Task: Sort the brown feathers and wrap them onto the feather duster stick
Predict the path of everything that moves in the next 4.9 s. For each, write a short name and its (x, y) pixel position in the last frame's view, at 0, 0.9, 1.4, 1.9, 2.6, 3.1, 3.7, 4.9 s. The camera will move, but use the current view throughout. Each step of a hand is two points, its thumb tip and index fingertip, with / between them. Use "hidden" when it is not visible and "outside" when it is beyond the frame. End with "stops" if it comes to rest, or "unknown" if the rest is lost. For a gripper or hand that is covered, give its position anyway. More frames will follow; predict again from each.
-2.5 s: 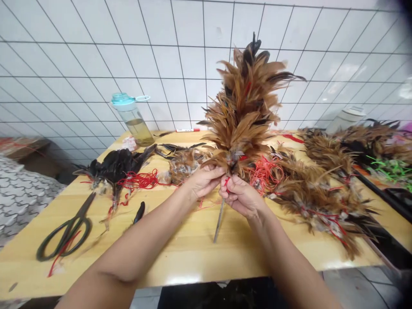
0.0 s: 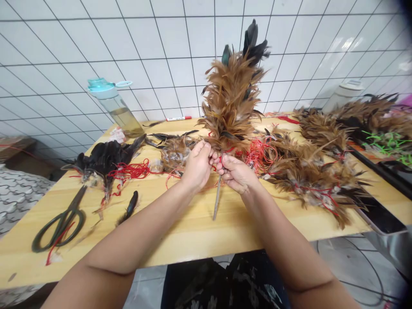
brown and black feather duster: (232, 101) (253, 112) (240, 117) (228, 121) (223, 125) (210, 125) (200, 121) (197, 104)
red binding string: (214, 163) (208, 164) (201, 177) (201, 177) (201, 177) (198, 182) (197, 182) (200, 184)
small tuft of brown feathers: hidden hidden hidden (284, 139) (200, 148) (206, 147) hidden hidden
left hand: (214, 143)/(210, 152) (215, 157)/(213, 156) (274, 179)/(271, 182) (282, 158)/(278, 154) (214, 155)/(209, 157) (216, 155)/(210, 160) (215, 159)/(208, 163) (213, 157)/(207, 158)
right hand: (215, 154)/(219, 162) (230, 153)/(231, 155) unknown

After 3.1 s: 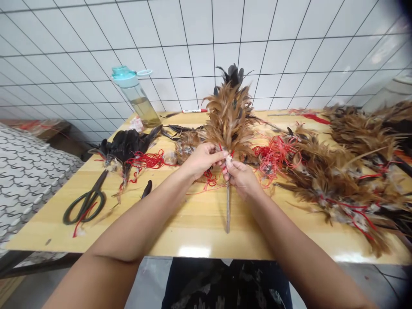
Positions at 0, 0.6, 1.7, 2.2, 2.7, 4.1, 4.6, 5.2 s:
brown and black feather duster: (229, 120) (219, 115) (218, 96) (218, 88) (218, 79) (229, 89) (184, 107) (179, 117)
red binding string: (210, 179) (209, 179) (212, 182) (213, 181) (212, 180) (229, 179) (226, 182) (216, 183)
left hand: (233, 154)/(225, 159) (231, 159)/(223, 161) (230, 156)/(223, 157) (235, 159)/(225, 159) (237, 159)/(227, 159) (238, 156)/(233, 162) (235, 155)/(232, 154) (230, 151)/(226, 158)
right hand: (222, 161)/(224, 170) (219, 164)/(222, 173) (226, 159)/(225, 171) (226, 159)/(224, 172) (227, 159)/(227, 171) (239, 157)/(234, 160) (238, 159)/(236, 152) (227, 163)/(225, 162)

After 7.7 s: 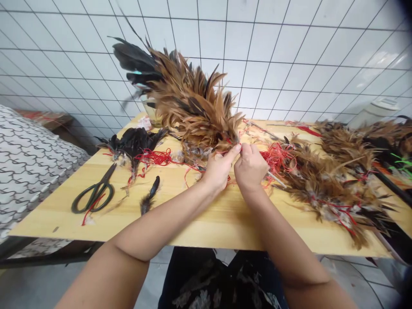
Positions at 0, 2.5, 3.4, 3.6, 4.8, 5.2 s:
brown and black feather duster: (192, 103) (245, 86) (244, 81) (239, 74) (232, 79) (241, 82)
red binding string: (229, 180) (224, 177) (230, 175) (231, 178) (216, 177) (221, 177)
left hand: (245, 145)/(241, 147) (242, 146)/(233, 155) (243, 150)/(235, 152) (250, 151)/(241, 152) (234, 150)/(225, 151) (240, 152)/(231, 157)

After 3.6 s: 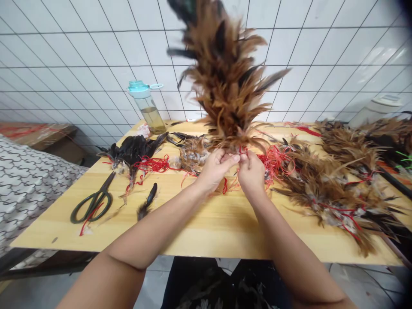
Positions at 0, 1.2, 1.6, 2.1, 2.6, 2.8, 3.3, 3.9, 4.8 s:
brown and black feather duster: (227, 82) (220, 86) (229, 89) (239, 86) (235, 84) (216, 80) (188, 81) (215, 104) (228, 112)
red binding string: (225, 184) (210, 183) (213, 184) (219, 183) (219, 184) (219, 190) (211, 190) (207, 185) (220, 189)
left hand: (242, 156)/(235, 157) (226, 156)/(219, 157) (233, 157)/(224, 162) (231, 158)/(222, 159) (235, 158)/(233, 161) (238, 159)/(233, 162) (229, 156)/(226, 162) (233, 161)/(229, 166) (239, 160)/(234, 169)

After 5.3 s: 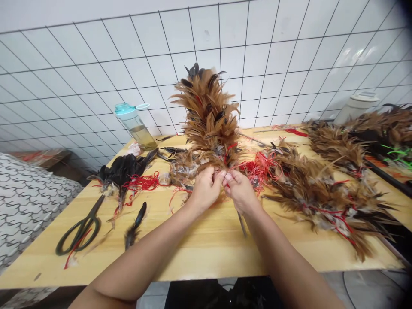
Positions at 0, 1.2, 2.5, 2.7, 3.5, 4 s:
brown and black feather duster: (209, 120) (228, 137) hidden hidden (226, 134) (213, 135)
red binding string: (222, 185) (198, 201) stops
small tuft of brown feathers: hidden hidden (293, 165) (294, 163) (223, 167) (224, 170)

